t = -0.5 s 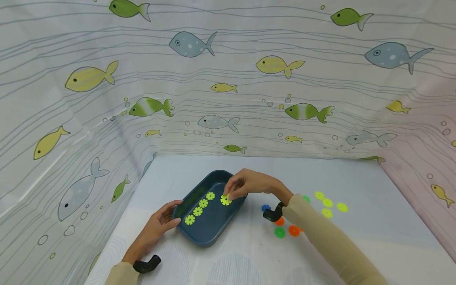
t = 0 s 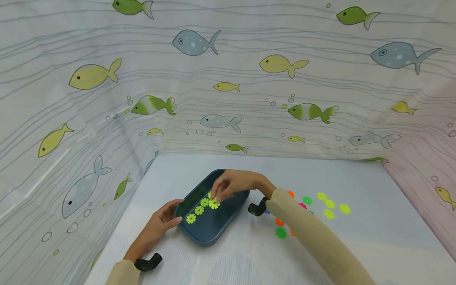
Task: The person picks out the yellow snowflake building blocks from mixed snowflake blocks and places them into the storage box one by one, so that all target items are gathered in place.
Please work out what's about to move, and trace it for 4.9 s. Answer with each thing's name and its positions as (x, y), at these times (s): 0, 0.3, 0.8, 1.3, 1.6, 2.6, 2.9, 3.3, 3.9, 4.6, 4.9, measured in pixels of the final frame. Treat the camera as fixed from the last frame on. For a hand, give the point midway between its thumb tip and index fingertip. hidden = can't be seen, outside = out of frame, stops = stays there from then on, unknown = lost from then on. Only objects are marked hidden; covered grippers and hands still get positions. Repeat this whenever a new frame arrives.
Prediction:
yellow snowflake block: (214, 203) (207, 204) (200, 208) (199, 213) (199, 217) (196, 227) stops
right hand: (210, 201) (203, 202) (195, 204) (193, 209) (193, 214) (190, 225) (190, 225) (185, 224) (189, 215) (225, 202) (242, 201)

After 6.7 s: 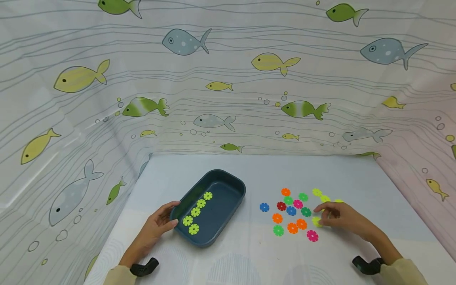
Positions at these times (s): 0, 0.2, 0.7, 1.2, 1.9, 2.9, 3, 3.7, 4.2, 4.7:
yellow snowflake block: (317, 222) (317, 222) (317, 222) (317, 222) (319, 225) (315, 215) (313, 215) (302, 208) (293, 201) (279, 198)
right hand: (314, 219) (315, 220) (315, 223) (315, 224) (317, 225) (314, 214) (313, 214) (303, 208) (293, 201) (279, 197)

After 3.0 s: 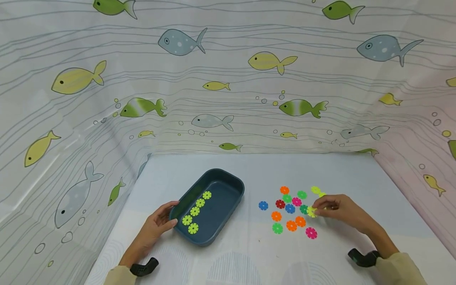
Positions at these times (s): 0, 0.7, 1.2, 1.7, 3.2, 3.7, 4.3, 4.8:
yellow snowflake block: (311, 212) (300, 206) (291, 199) (277, 196) (232, 195) (219, 201) (202, 203) (194, 207)
right hand: (311, 211) (302, 205) (291, 199) (277, 196) (231, 194) (217, 199) (198, 202) (190, 205)

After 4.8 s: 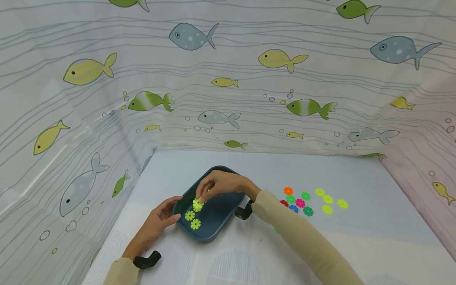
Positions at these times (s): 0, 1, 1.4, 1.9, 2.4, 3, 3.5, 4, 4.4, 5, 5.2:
yellow snowflake block: (198, 203) (198, 208) (204, 213) stops
right hand: (194, 201) (193, 205) (198, 210) (198, 213) (195, 209) (208, 198) (225, 190) (243, 187) (260, 186) (290, 190) (301, 193)

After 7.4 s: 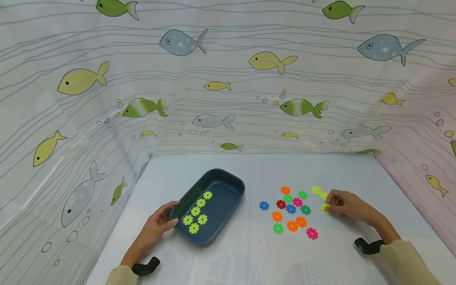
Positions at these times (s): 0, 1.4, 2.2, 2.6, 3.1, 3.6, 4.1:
yellow snowflake block: (325, 209) (309, 195) (292, 189) (283, 187) (268, 187) (255, 191) (240, 197)
right hand: (323, 209) (307, 194) (291, 189) (283, 186) (268, 186) (253, 190) (237, 195)

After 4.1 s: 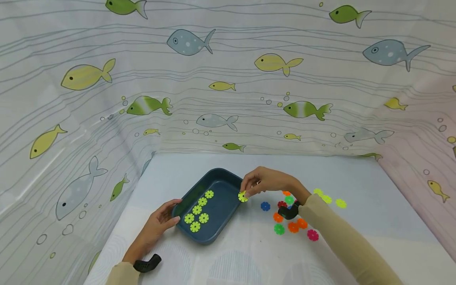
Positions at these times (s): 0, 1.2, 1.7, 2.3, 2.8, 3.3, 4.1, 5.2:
yellow snowflake block: (243, 196) (217, 207) (211, 208) stops
right hand: (240, 194) (212, 205) (206, 207) (203, 203) (202, 205) (203, 206) (200, 201) (239, 187)

